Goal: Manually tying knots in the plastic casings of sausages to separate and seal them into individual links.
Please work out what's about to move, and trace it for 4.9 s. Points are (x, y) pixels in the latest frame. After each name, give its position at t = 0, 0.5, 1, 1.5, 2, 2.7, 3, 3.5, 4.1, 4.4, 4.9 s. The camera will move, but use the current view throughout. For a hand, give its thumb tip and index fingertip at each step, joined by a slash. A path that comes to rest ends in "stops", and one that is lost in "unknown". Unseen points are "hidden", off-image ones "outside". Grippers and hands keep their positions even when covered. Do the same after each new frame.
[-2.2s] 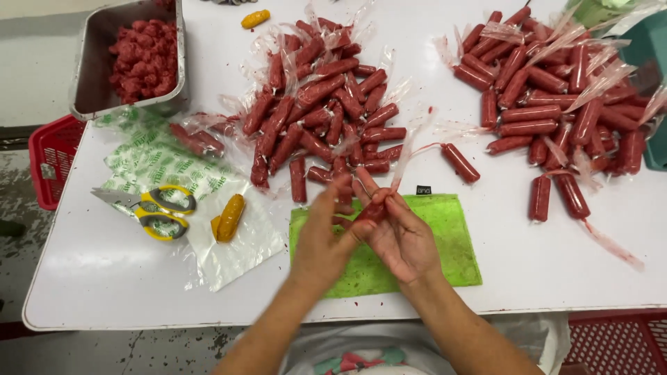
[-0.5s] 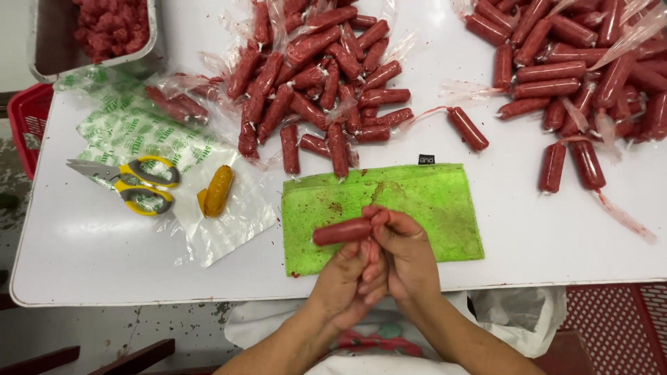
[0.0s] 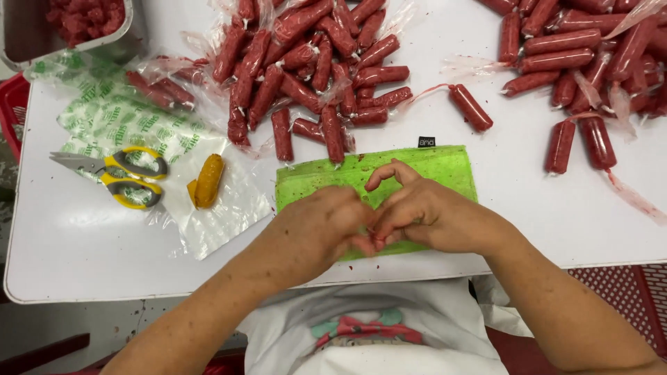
red sausage in plastic casing: (375, 240) (367, 200) (413, 194) (477, 56) stops
short red sausage in plastic casing: (308, 129) (308, 129) (333, 154) (355, 178) (371, 211) (369, 227) (358, 227) (339, 226) (379, 242) (383, 247) (390, 257)
red sausage in plastic casing: (332, 133) (332, 133) (352, 121) (377, 163) (371, 170) (365, 179) stops
left hand: (368, 261)/(362, 226) (368, 222)/(360, 196) (352, 123)/(360, 114) (371, 187)/(351, 154) (358, 168)/(379, 157) (347, 279)/(359, 297) (364, 353)/(363, 352) (373, 236)/(381, 254) (405, 269)/(381, 230) (397, 252)/(364, 225) (378, 209)/(377, 213)
right hand: (378, 246)/(375, 250) (365, 217)/(385, 200) (393, 157)/(387, 170) (389, 165)/(371, 155) (368, 205)/(352, 214) (349, 282)/(347, 273) (393, 353)/(383, 365) (373, 224)/(374, 220) (392, 241)/(376, 251) (370, 231)/(371, 217) (383, 229)/(373, 240)

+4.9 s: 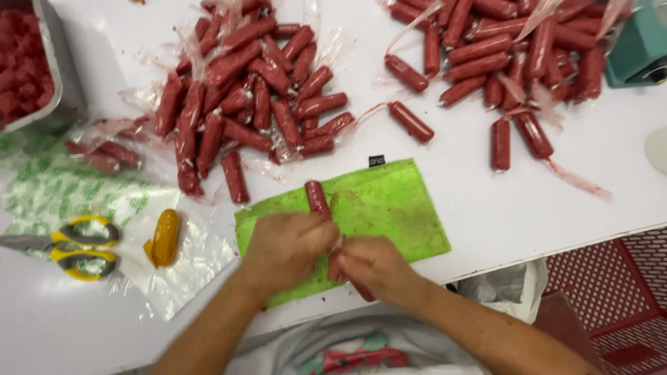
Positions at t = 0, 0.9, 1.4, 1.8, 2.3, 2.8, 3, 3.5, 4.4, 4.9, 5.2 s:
short red sausage in plastic casing: (356, 281) (411, 55) stops
red sausage in plastic casing: (318, 201) (276, 238) (305, 290) (324, 291) (292, 291) (332, 276) (321, 270) (327, 248) (452, 112) stops
red sausage in plastic casing: (235, 176) (235, 176) (235, 176) (235, 176) (235, 176) (235, 176) (235, 176) (235, 176) (223, 173) (280, 267) (272, 298)
left hand: (330, 238)/(330, 243) (276, 248)/(272, 199) (192, 331)/(250, 331) (320, 365)/(323, 373) (326, 288)/(334, 304) (303, 266)/(299, 267) (334, 297)/(310, 265) (308, 259)/(294, 238) (248, 178)/(219, 165) (274, 288)/(250, 237) (237, 288)/(284, 280)
right hand: (338, 258)/(333, 269) (280, 237)/(275, 248) (313, 282)/(314, 287) (327, 349)/(325, 358) (315, 274)/(311, 268) (323, 274)/(318, 284) (326, 276)/(312, 280) (310, 256)/(330, 229) (409, 122)/(428, 94) (277, 243)/(274, 261) (307, 284)/(304, 299)

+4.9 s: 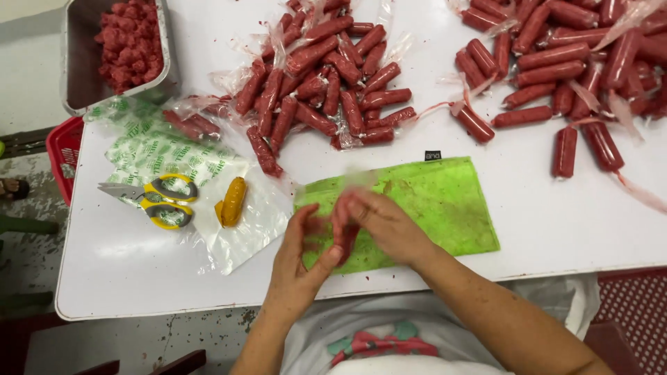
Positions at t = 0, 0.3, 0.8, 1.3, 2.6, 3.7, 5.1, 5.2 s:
red sausage in plastic casing: (343, 231) (342, 250) (386, 248) (352, 236) (360, 257) (530, 44) stops
red sausage in plastic casing: (264, 151) (264, 151) (264, 151) (264, 151) (264, 151) (343, 201) (352, 277) (343, 236)
left hand: (335, 250)/(316, 205) (325, 227)/(354, 237) (360, 309)/(357, 328) (388, 253)/(390, 272) (365, 239)/(383, 243) (322, 141)/(338, 137) (377, 266)/(390, 272) (376, 248)/(387, 263)
right hand: (344, 209)/(337, 228) (365, 250)/(360, 264) (380, 299)/(373, 300) (379, 238)/(376, 234) (367, 244)/(363, 221) (340, 172)/(323, 167) (381, 252)/(381, 247) (373, 234)/(373, 233)

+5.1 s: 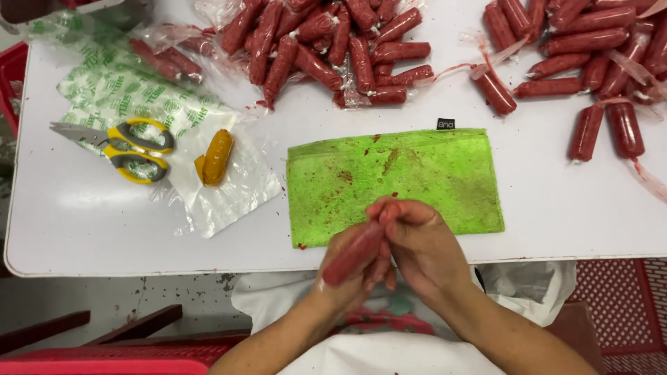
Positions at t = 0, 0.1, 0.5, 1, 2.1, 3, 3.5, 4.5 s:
red sausage in plastic casing: (352, 254) (345, 208) (375, 223) (378, 218) hidden (533, 71) stops
red sausage in plastic casing: (402, 51) (402, 51) (402, 51) (402, 51) (413, 44) (375, 210) (385, 231) (367, 223)
left hand: (378, 243)/(390, 249) (376, 222)/(386, 239) (374, 222)/(369, 245) (386, 220)/(371, 208) (406, 51)/(411, 47) (384, 188)/(395, 172) (303, 252)/(340, 225) (384, 227)/(389, 205)
right hand: (384, 227)/(385, 222) (376, 207)/(376, 206) (398, 215)/(384, 226) (388, 227)/(376, 213) (556, 34)/outside (370, 191)/(365, 207) (394, 226)/(384, 232) (388, 216)/(386, 188)

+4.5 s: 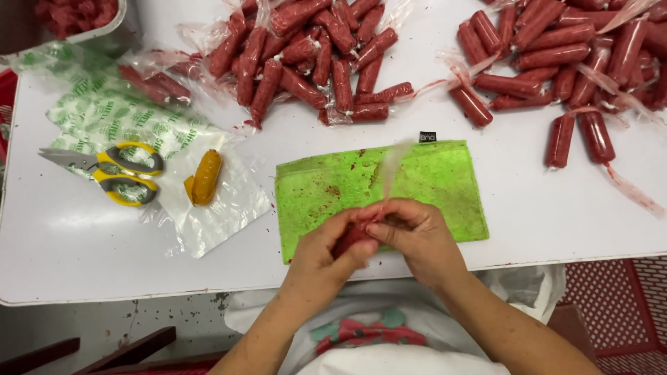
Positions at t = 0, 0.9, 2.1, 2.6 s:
red sausage in plastic casing: (352, 239) hidden (92, 189) (244, 173)
left hand: (368, 242)/(373, 221) (337, 258)/(339, 191) (129, 184)/(120, 181) (226, 168)/(246, 166)
right hand: (372, 231)/(369, 204) (329, 234)/(320, 239) outside (276, 175)/(267, 189)

